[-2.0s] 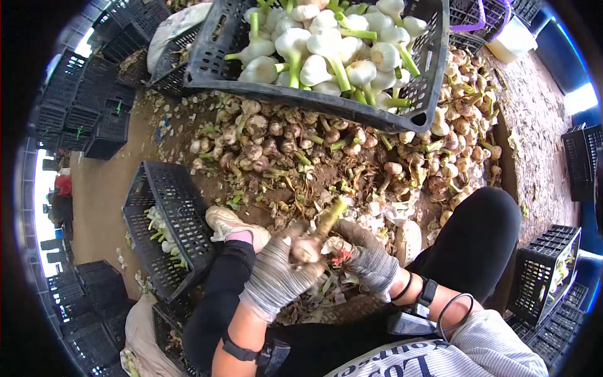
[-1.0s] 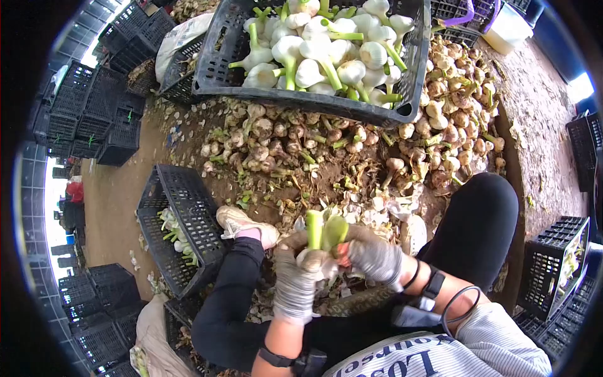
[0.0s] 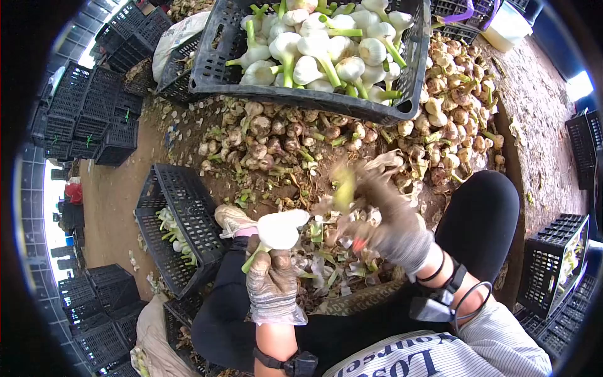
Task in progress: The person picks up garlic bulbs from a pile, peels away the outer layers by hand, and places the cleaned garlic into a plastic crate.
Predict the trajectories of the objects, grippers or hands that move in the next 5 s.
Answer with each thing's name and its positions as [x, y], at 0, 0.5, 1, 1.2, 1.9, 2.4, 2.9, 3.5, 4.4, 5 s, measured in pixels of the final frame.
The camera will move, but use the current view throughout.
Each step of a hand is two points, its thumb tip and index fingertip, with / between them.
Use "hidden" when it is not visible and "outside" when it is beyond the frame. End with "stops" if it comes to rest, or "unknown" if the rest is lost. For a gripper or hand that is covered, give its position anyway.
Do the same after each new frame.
garlic bulb with green stem: [277, 232] [238, 88] hidden hidden hidden hidden hidden hidden hidden hidden
garlic bulb with green stem: hidden hidden hidden [265, 152] [317, 260] [313, 258] [311, 239] [304, 254] [269, 25] [304, 14]
left hand: [264, 255]/[259, 229] [197, 163]/[200, 122] [273, 155]/[258, 145] [277, 157]/[264, 144] [328, 278]/[313, 247] [331, 279]/[297, 235] [301, 245]/[298, 224] [297, 256]/[305, 230] [192, 152]/[173, 100] [266, 159]/[263, 168]
right hand: [351, 225]/[358, 171] [322, 259]/[315, 245] [324, 219]/[326, 221] [327, 221]/[328, 217] [327, 248]/[322, 240] [335, 250]/[330, 246] [338, 238]/[331, 235] [364, 228]/[362, 229] [338, 241]/[326, 213] [330, 221]/[323, 208]

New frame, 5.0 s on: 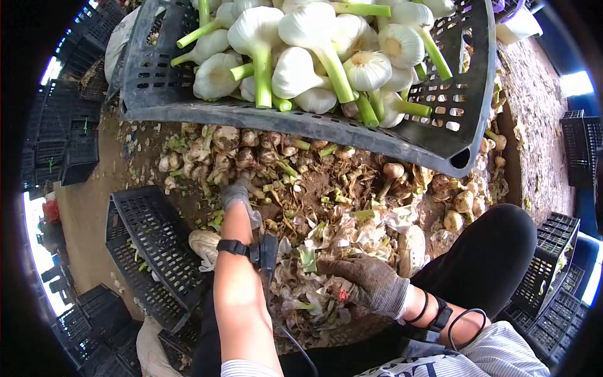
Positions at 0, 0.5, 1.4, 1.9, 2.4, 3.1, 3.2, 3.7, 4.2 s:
garlic bulb with green stem: hidden [303, 311] [328, 351] [325, 341] [280, 370] [319, 348] [325, 348] outside outside
left hand: [238, 174]/[236, 182] [321, 333]/[274, 284] [278, 343]/[319, 310] [322, 351]/[311, 340] [279, 371]/[254, 351] [301, 362]/[296, 336] [302, 361]/[294, 338] [127, 256]/[97, 177] [223, 113]/[211, 100]
right hand: [336, 287]/[325, 268] [342, 337]/[324, 311] [373, 363]/[353, 335] [398, 334]/[367, 325] [446, 341]/[457, 274] [377, 340]/[366, 312] [368, 356]/[356, 329] [346, 305]/[343, 296] [342, 267]/[335, 237]

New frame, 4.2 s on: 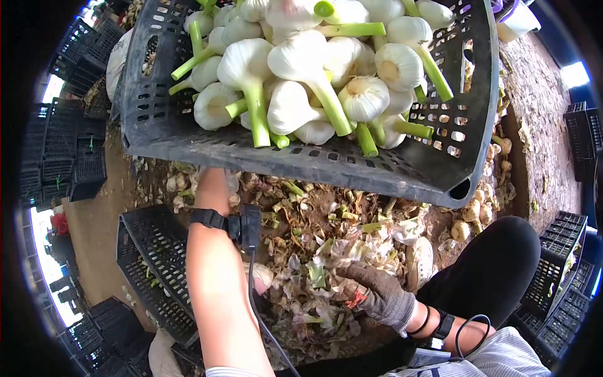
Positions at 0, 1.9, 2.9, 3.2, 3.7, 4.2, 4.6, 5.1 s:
garlic bulb with green stem: hidden outside outside [261, 357] [201, 94] stops
garlic bulb with green stem: hidden [283, 317] [283, 317] [263, 243] [255, 207] [323, 312] [336, 375] [339, 368]
left hand: [226, 136]/[213, 123] outside/[328, 359] outside/[300, 355] outside/[187, 357] [242, 198]/[249, 204] [334, 318]/[307, 288] [355, 376]/[327, 376] outside/[324, 343]
right hand: [345, 292]/[339, 262] [375, 344]/[372, 342] [395, 345]/[396, 328] [368, 338]/[373, 330] [350, 307]/[342, 277] [356, 314]/[347, 287] [367, 365]/[356, 340] [386, 351]/[361, 336]

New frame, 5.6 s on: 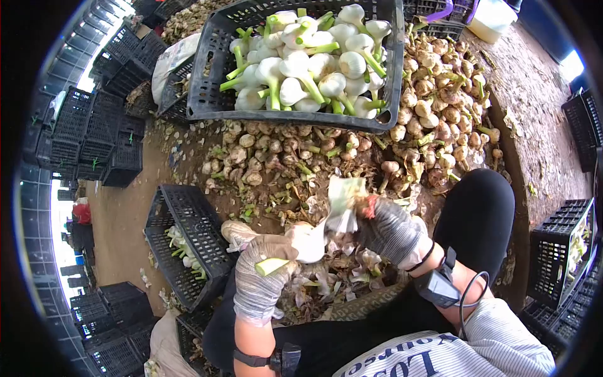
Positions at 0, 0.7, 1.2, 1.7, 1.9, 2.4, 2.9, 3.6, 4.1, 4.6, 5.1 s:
garlic bulb with green stem: [305, 243] [297, 245] [304, 231] [279, 36] [233, 60] stops
garlic bulb with green stem: hidden hidden hidden hidden hidden [287, 176] [303, 265] [314, 248] [295, 239] [276, 240] [302, 244]
left hand: [301, 264]/[292, 255] [275, 266]/[279, 247] [277, 251]/[271, 236] [241, 141]/[235, 125] [276, 151]/[270, 138] [293, 182]/[283, 161] [331, 283]/[300, 245] [294, 244]/[316, 234] [293, 256]/[281, 248] [273, 262]/[267, 237] [287, 261]/[284, 246]
right hand: [364, 205]/[364, 214] [321, 266]/[320, 240] [322, 246]/[325, 209] [326, 217]/[325, 209] [329, 207]/[326, 196] [326, 222]/[321, 218] [324, 256]/[311, 238] [328, 255]/[320, 240] [362, 214]/[351, 215] [336, 236]/[336, 189] [343, 204]/[347, 205]

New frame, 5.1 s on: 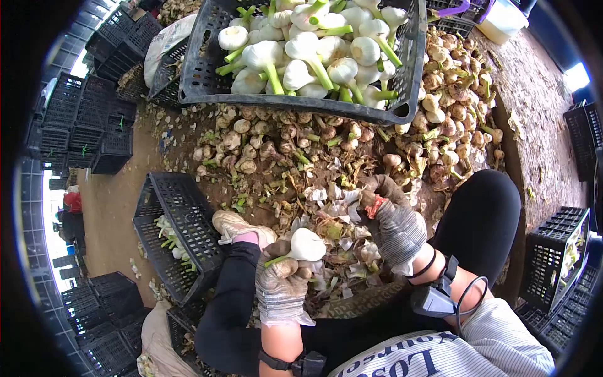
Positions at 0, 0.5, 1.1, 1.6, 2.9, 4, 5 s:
garlic bulb with green stem: [306, 245] [170, 225] hidden hidden hidden hidden hidden
garlic bulb with green stem: hidden hidden hidden [297, 232] [313, 274] [306, 269] [243, 42]
left hand: [290, 264]/[286, 247] [190, 243]/[173, 234] [261, 148]/[262, 149] [303, 249]/[281, 208] [288, 262]/[312, 244] [288, 286]/[269, 285] [175, 172]/[172, 115]
right hand: [356, 204]/[361, 204] [325, 220]/[327, 217] [321, 218]/[323, 208] [326, 243]/[314, 219] [338, 266]/[330, 255] [425, 202]/[404, 160] [337, 237]/[341, 235]

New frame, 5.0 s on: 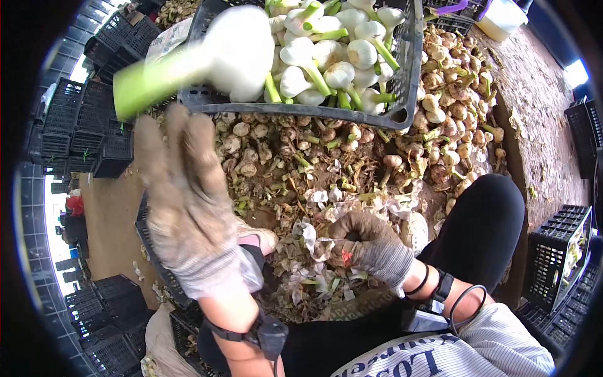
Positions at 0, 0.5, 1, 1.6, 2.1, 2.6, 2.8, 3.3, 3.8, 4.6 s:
garlic bulb with green stem: [234, 52] hidden hidden outside stops
garlic bulb with green stem: hidden hidden [297, 201] [322, 280] [315, 276] [308, 269] [314, 273] [314, 256] [308, 253] [305, 266]
left hand: [171, 188]/[166, 129] [265, 152]/[257, 147] [298, 202]/[295, 191] [336, 291]/[312, 256] [333, 293]/[306, 250] [300, 288]/[291, 250] [335, 291]/[308, 259] [312, 265]/[299, 235] [313, 263]/[292, 242] [294, 275]/[297, 249]
right hand: [335, 244]/[339, 241] [332, 202]/[329, 193] [330, 224]/[323, 209] [333, 272]/[322, 252] [338, 267]/[328, 257] [332, 279]/[315, 253] [339, 271]/[332, 268] [336, 263]/[334, 252] [325, 278]/[319, 245] [366, 239]/[361, 246]

